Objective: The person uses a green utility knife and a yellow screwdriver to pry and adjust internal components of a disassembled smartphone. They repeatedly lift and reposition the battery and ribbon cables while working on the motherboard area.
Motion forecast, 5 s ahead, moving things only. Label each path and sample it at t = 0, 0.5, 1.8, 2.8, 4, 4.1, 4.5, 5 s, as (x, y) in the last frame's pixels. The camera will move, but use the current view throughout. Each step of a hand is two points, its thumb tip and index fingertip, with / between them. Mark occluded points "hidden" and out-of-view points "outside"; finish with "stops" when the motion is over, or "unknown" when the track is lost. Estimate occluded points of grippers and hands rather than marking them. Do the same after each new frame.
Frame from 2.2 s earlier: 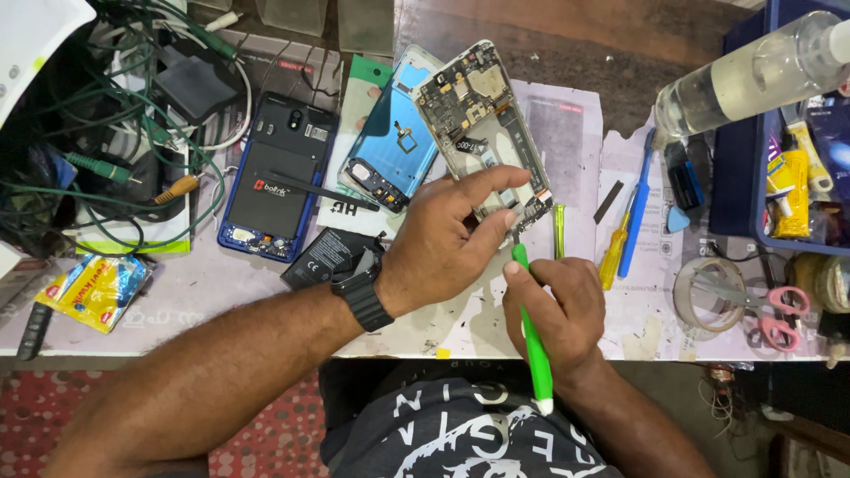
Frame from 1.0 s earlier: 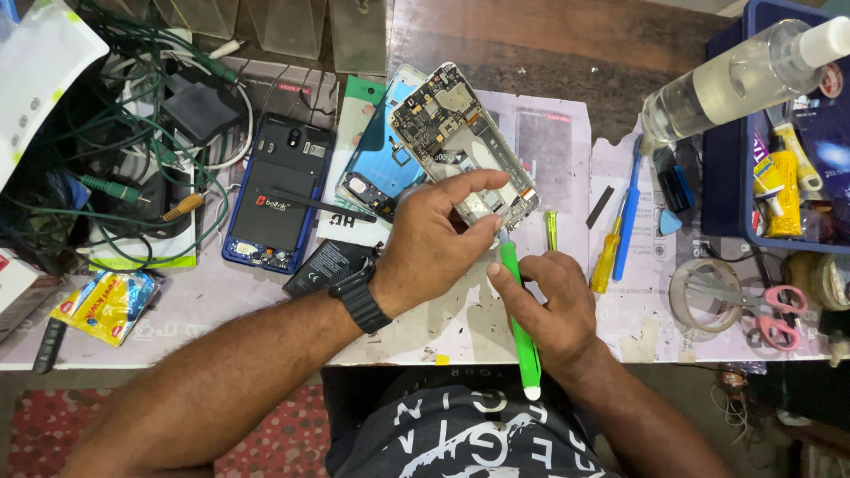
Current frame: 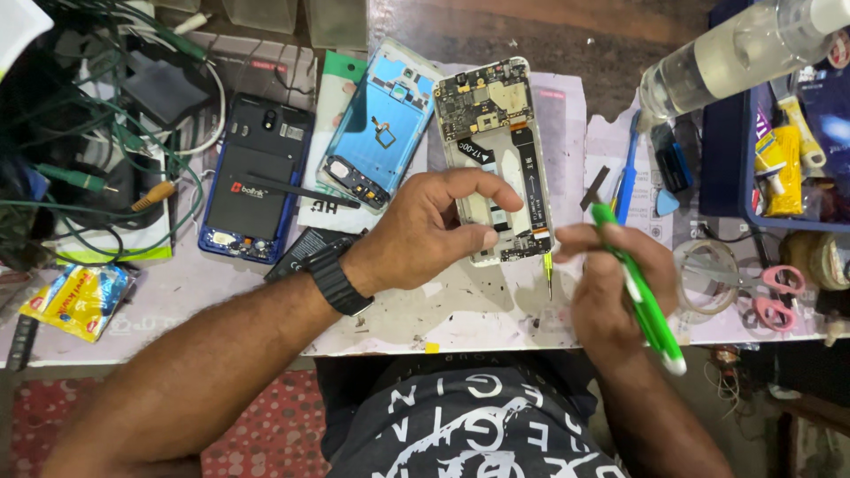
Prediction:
opened white smartphone with exposed motherboard: (495, 161) (505, 156) (514, 162) (513, 169) stops
green utility knife: (637, 287) (624, 258) (607, 269) (608, 260) stops
left hand: (491, 238)/(514, 208) (499, 229)/(511, 185) (485, 225)/(497, 188) (485, 229)/(498, 192) stops
right hand: (596, 255)/(613, 231) (563, 242)/(588, 223) (546, 251)/(572, 232) (543, 237)/(567, 223) stops

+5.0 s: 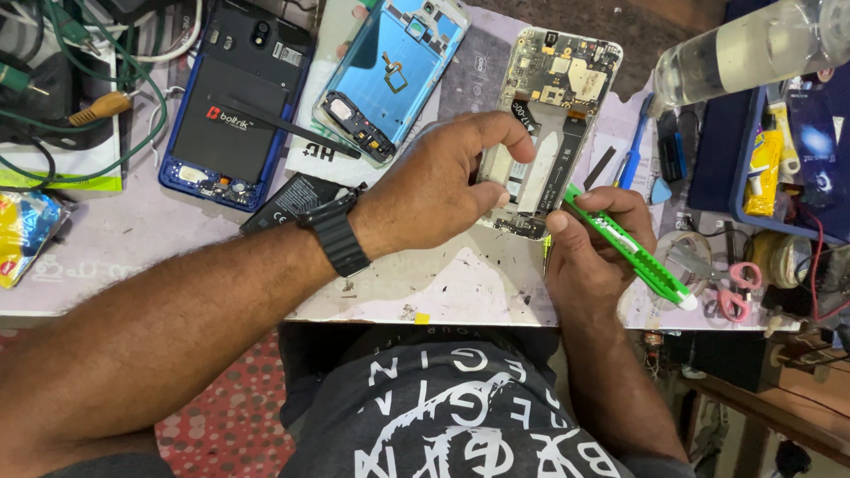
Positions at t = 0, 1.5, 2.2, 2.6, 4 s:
left hand: (500, 195)/(524, 159) (504, 201)/(523, 161) (506, 205)/(523, 163) stops

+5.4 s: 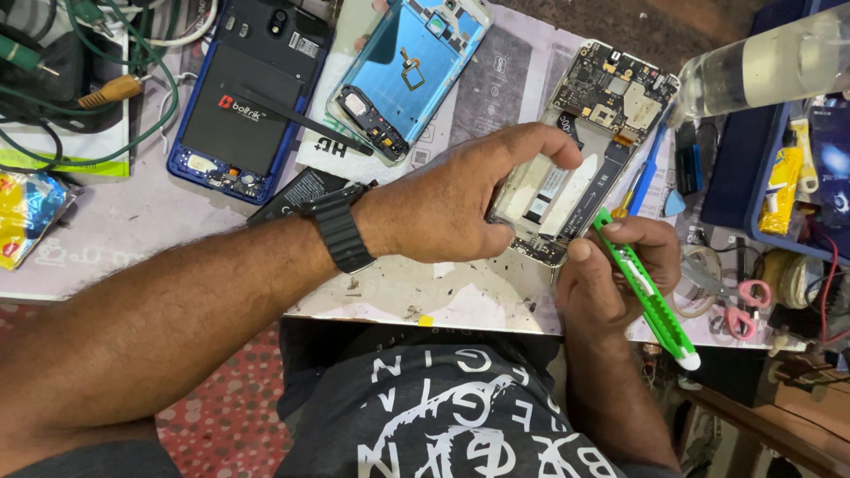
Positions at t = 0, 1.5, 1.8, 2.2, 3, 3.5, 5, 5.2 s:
opened white smartphone with exposed motherboard: (583, 154) (571, 148) (554, 137) (555, 128) (563, 144) (560, 161) (551, 162) (551, 162)
green utility knife: (645, 289) (676, 242) (666, 254) (666, 235) stops
slim metallic yellow-green screwdriver: hidden (632, 244) (632, 244) (632, 244) (674, 235) (628, 228) (610, 234) (614, 237)
left hand: (501, 233)/(574, 161) (515, 223)/(575, 144) (510, 215)/(559, 138) (509, 209)/(558, 127) (509, 216)/(542, 150) (507, 204)/(511, 187) (500, 206)/(504, 186) (499, 206)/(505, 188)
right hand: (586, 243)/(614, 240) (692, 218)/(703, 202) (673, 237)/(688, 210) (557, 224)/(579, 175) (621, 231)/(667, 190) (588, 236)/(663, 221) (584, 242)/(650, 233) (582, 247)/(651, 237)

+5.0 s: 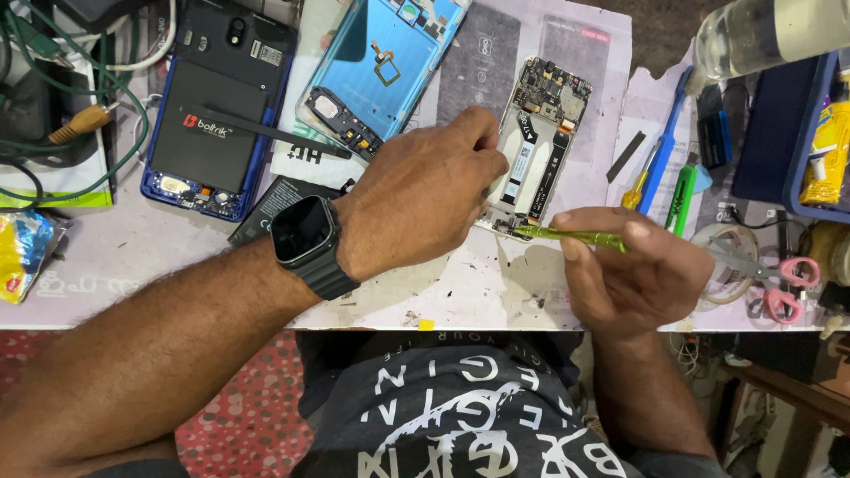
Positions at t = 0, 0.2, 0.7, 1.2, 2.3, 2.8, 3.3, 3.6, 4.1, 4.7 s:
opened white smartphone with exposed motherboard: (537, 147) (535, 147) (534, 147) (535, 148) (531, 148) (533, 146) (535, 145) (533, 147) (537, 148) (553, 156)
slim metallic yellow-green screwdriver: (564, 236) (562, 242) (562, 238) (566, 237) (544, 248) (537, 256) (549, 255) (552, 255) (566, 258) (630, 314)
left hand: (483, 199)/(487, 177) (482, 198)/(488, 179) (483, 199)/(488, 176) (482, 198)/(486, 177) (479, 204)/(484, 179) (479, 202)/(481, 180) (481, 204)/(486, 178) (481, 205)/(487, 177) (485, 206)/(492, 173) (498, 201)/(505, 171)
right hand: (576, 234)/(643, 224) (572, 239)/(640, 229) (571, 237)/(638, 228) (577, 233)/(644, 222) (564, 245)/(606, 240) (557, 259)/(593, 254) (570, 259)/(599, 245) (566, 261)/(592, 246) (570, 250)/(588, 246) (548, 255)/(599, 237)

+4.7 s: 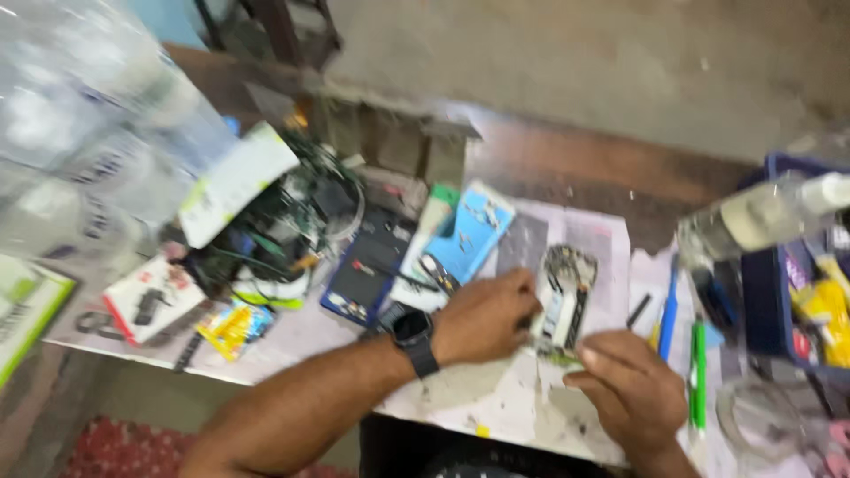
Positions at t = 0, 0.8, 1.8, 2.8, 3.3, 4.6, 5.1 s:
opened white smartphone with exposed motherboard: (562, 304) (564, 322) (560, 315) (547, 301) stops
slim metallic yellow-green screwdriver: (567, 355) (585, 393) (578, 374) (543, 340) (540, 337) (550, 339) (549, 338)
left hand: (529, 334)/(532, 314) (526, 355)/(534, 330) (523, 350)/(531, 324) (516, 341)/(522, 316) stops
right hand: (563, 366)/(584, 345) (571, 388)/(578, 369) (571, 381)/(576, 365) (565, 362)/(579, 349) (567, 364)/(581, 346) stops

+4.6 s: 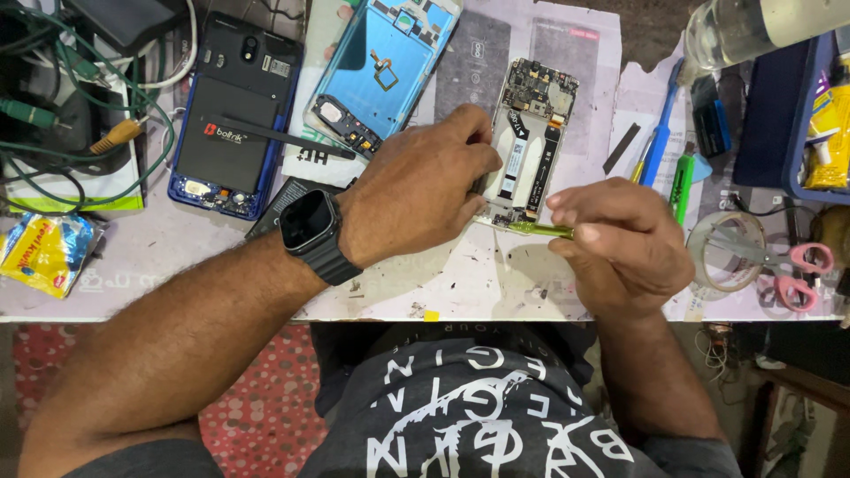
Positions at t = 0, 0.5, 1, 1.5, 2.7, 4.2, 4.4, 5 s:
slim metallic yellow-green screwdriver: (545, 230) (545, 231) (546, 226) (547, 223) (627, 215) (607, 198) stops
left hand: (478, 203)/(488, 168) (478, 203)/(488, 168) (477, 202)/(488, 169) (475, 202)/(485, 168) (453, 248)/(449, 243) (453, 158)/(485, 145) (465, 188)/(474, 165) (478, 194)/(472, 159)
right hand: (556, 233)/(588, 222) (552, 239)/(585, 217) (560, 233)/(584, 215) (573, 227)/(593, 205) (649, 204)/(695, 175) (573, 231)/(601, 235) (556, 213)/(572, 200) (525, 218)/(545, 176)

